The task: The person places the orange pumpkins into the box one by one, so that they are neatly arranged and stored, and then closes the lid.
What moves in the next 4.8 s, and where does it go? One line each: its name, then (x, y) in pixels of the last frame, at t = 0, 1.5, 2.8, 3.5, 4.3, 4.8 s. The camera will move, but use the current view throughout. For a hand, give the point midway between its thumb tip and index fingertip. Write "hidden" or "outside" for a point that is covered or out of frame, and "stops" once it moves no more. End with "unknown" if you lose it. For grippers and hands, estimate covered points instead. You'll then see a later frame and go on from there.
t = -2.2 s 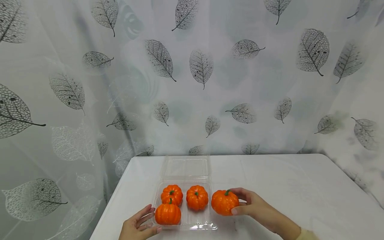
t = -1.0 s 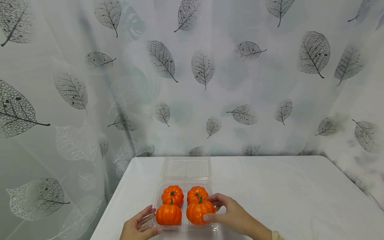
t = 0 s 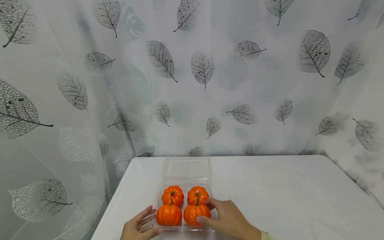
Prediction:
left hand: (160, 216) (159, 216) (159, 216) (159, 215) (149, 177) (141, 155)
right hand: (201, 212) (202, 211) (205, 211) (205, 210) (215, 186) (227, 154)

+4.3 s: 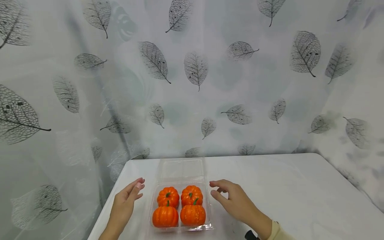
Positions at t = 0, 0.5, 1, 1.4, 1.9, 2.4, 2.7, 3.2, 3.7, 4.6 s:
left hand: (143, 180) (135, 158) (128, 155) (133, 165) (137, 168) (139, 167) (139, 164) unknown
right hand: (210, 187) (222, 155) (229, 141) (226, 155) (221, 164) (218, 162) (220, 159) (221, 155) (219, 158) (214, 188)

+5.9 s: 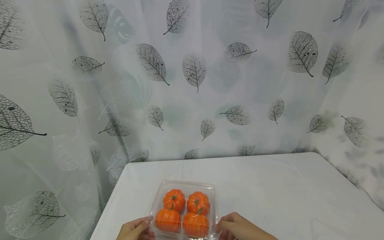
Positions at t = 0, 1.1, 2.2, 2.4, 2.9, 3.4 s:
small orange pumpkin: (196, 225) (202, 218) (204, 214) stops
clear plastic box with hinged lid: (184, 211) (189, 207) (191, 204) stops
right hand: (219, 232) (223, 231) (223, 225) stops

